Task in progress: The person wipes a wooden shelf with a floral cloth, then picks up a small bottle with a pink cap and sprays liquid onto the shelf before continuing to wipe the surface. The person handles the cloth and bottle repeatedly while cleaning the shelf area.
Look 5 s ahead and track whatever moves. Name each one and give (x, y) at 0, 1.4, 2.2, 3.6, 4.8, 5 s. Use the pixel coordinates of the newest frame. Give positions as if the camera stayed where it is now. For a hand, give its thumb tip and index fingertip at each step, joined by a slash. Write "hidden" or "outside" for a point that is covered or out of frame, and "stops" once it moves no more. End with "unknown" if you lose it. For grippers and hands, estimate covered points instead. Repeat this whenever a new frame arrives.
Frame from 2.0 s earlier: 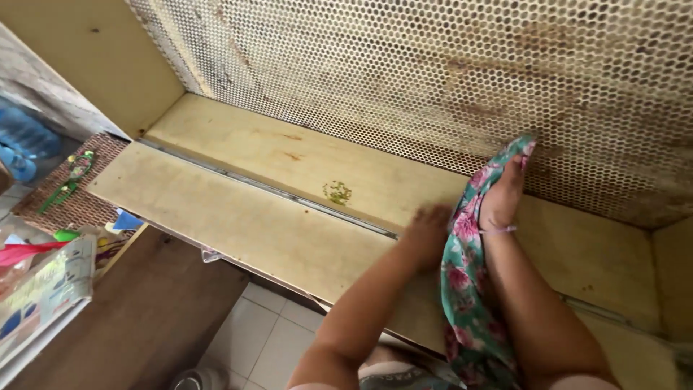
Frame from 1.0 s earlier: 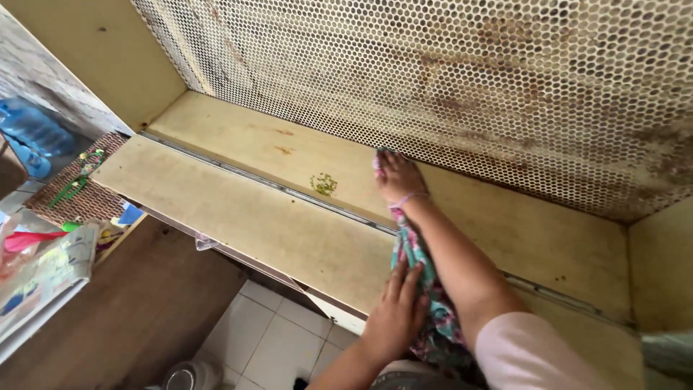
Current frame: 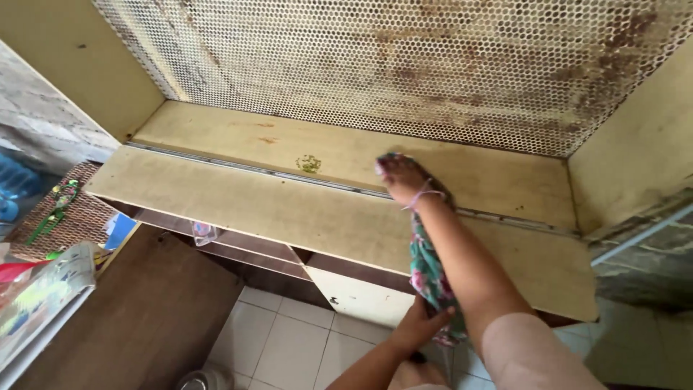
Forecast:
teal floral cloth: (429, 265) (512, 277) (516, 281) (497, 286) (514, 278) (509, 282)
left hand: (453, 310)/(438, 286) (520, 323)/(503, 307) (516, 318)/(500, 312) (501, 287)/(481, 271) (546, 218)/(546, 210) (561, 210)/(556, 205)
right hand: (383, 174)/(374, 160) (504, 173)/(493, 169) (544, 191)/(546, 194) (534, 226)/(544, 226) (536, 270)/(538, 265) (530, 259)/(519, 247)

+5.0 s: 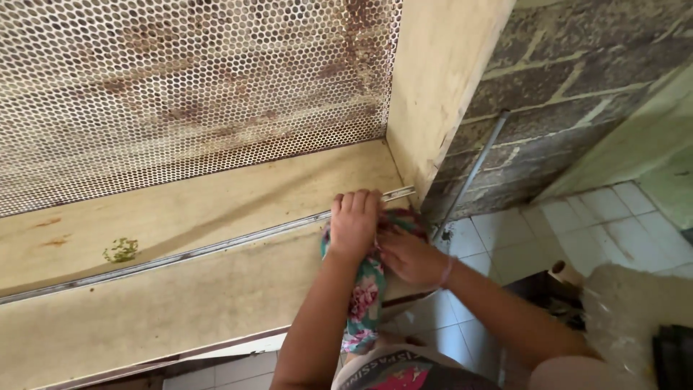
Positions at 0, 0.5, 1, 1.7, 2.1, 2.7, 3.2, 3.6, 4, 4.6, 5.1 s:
teal floral cloth: (368, 284) (363, 284) (368, 282) (365, 295) (279, 287) (227, 327) (213, 362) (240, 381) (261, 373) outside outside
left hand: (381, 199)/(377, 195) (380, 204)/(372, 198) (383, 204)/(375, 193) (387, 205)/(381, 197) (390, 203)/(386, 198) (388, 195)/(390, 196) (393, 205)/(392, 204) (393, 210)/(388, 209) (378, 210)/(373, 208) outside/(223, 375) outside
right hand: (376, 254)/(366, 244) (353, 214)/(345, 180) (382, 235)/(388, 214) (361, 246)/(356, 216) (303, 254)/(292, 229) (225, 282)/(216, 271) (215, 337)/(199, 337) (215, 357)/(195, 358) (253, 348)/(231, 346) (247, 381)/(226, 384) (241, 372)/(249, 363)

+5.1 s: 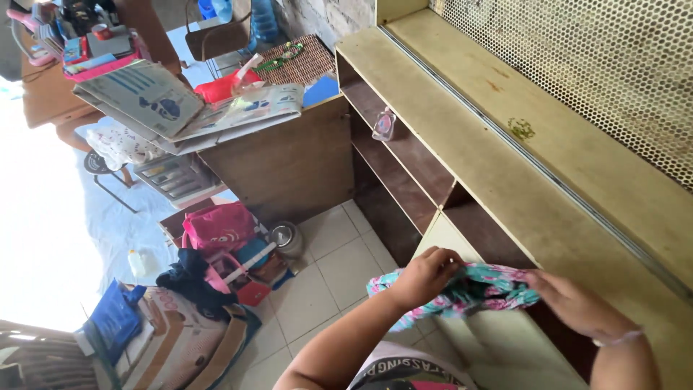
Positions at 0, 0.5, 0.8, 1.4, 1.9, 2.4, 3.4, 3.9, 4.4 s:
teal floral cloth: (474, 290) (573, 291) (536, 294) (491, 244) (524, 230) outside (584, 328) (555, 291) (519, 266)
long thin metal rail: (538, 165) (538, 165) (538, 165) (538, 165) (538, 165) (538, 165) (543, 150) (539, 144) (531, 150)
left hand: (455, 266)/(458, 263) (488, 308)/(509, 298) (525, 336)/(542, 327) (532, 277)/(537, 275) (568, 299)/(573, 291) (604, 297)/(626, 308) (605, 215)/(606, 214) (610, 215)/(610, 211) (602, 222)/(601, 219)
right hand: (530, 278)/(514, 277) outside/(675, 212) (534, 214)/(531, 201) (496, 178)/(487, 169) (566, 197)/(556, 193) outside (601, 257)/(622, 242) (561, 218)/(566, 224) (505, 191)/(517, 183)

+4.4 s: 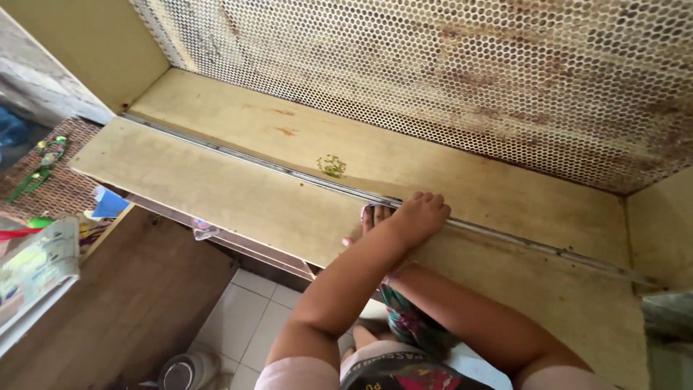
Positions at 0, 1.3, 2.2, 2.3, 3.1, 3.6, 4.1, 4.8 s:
teal floral cloth: (409, 314) (325, 305) (335, 252) (331, 261) (310, 246) (348, 263) (410, 281) (382, 278)
small clear bottle with pink cap: (204, 230) (204, 230) (204, 230) (204, 230) (204, 230) (201, 234) (197, 240) (267, 322)
left hand: (443, 215)/(441, 212) (267, 270)/(256, 265) (370, 279)/(384, 280) (384, 267)/(388, 304) (222, 242)/(215, 237) (209, 227)/(193, 220) (207, 236)/(186, 235) (254, 342)/(262, 309)
right hand: (358, 246)/(363, 227) (307, 239)/(293, 242) (269, 138)/(268, 125) (228, 159)/(225, 151) (237, 207)/(226, 190) (296, 220)/(282, 205) (356, 245)/(344, 227) (280, 220)/(271, 197)

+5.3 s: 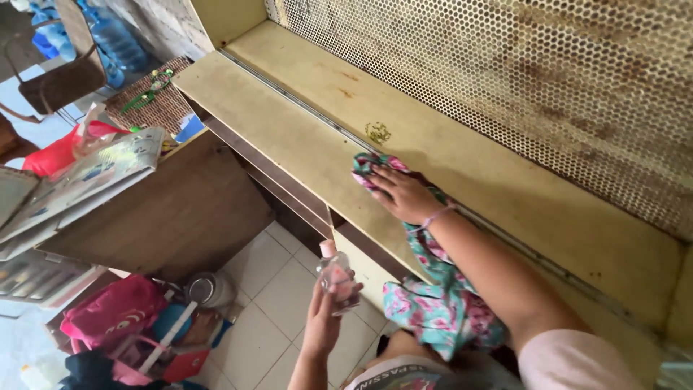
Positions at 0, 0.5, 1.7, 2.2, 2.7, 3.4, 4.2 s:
teal floral cloth: (435, 271) (485, 332) outside (571, 388) outside outside outside
small clear bottle with pink cap: (338, 278) (350, 322) (437, 363) (479, 376) (529, 356) (547, 377) (539, 373)
left hand: (334, 287)/(337, 265) (346, 321)/(351, 301) (446, 351)/(440, 325) (484, 342)/(481, 328) (519, 322)/(504, 302) (515, 333)/(542, 315) (513, 303)/(516, 269)
right hand: (373, 196)/(366, 176) (442, 247)/(437, 226) (577, 366)/(617, 359) (525, 367)/(530, 354) (513, 368)/(522, 344) (533, 362)/(518, 338) (540, 365)/(523, 345)

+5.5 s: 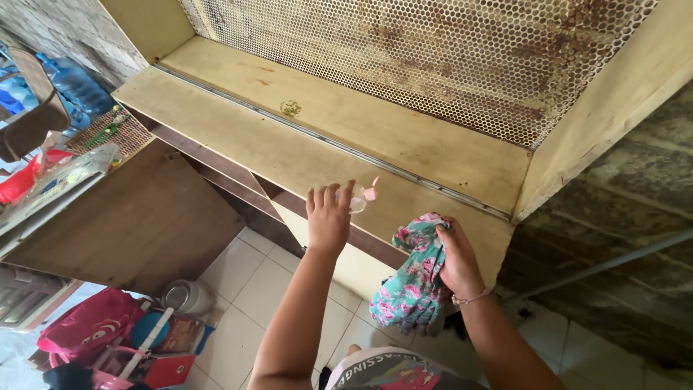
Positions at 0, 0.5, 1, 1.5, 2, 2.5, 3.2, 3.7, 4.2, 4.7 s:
teal floral cloth: (414, 276) (414, 276) (415, 274) (410, 271) (415, 267) (408, 254) (386, 274) (357, 296) (376, 313) (408, 276)
small clear bottle with pink cap: (355, 199) (361, 197) (361, 193) (304, 154) (295, 150) stops
left hand: (345, 216)/(350, 182) (353, 189)/(356, 178) (345, 189)/(357, 176) (319, 157)/(297, 144) (318, 159)/(273, 146) (408, 290)/(401, 277) (372, 276)/(368, 267) (336, 274)/(349, 255) (371, 292)/(370, 257) (420, 322)/(427, 316)
right hand: (437, 225)/(437, 218) (436, 225)/(439, 219) (436, 226)/(438, 219) (438, 227)/(439, 223) (444, 222)/(434, 227) (436, 239)/(429, 256) (414, 249)/(406, 244) (414, 306)/(421, 304) (408, 296)/(390, 267) (386, 190)/(369, 171)

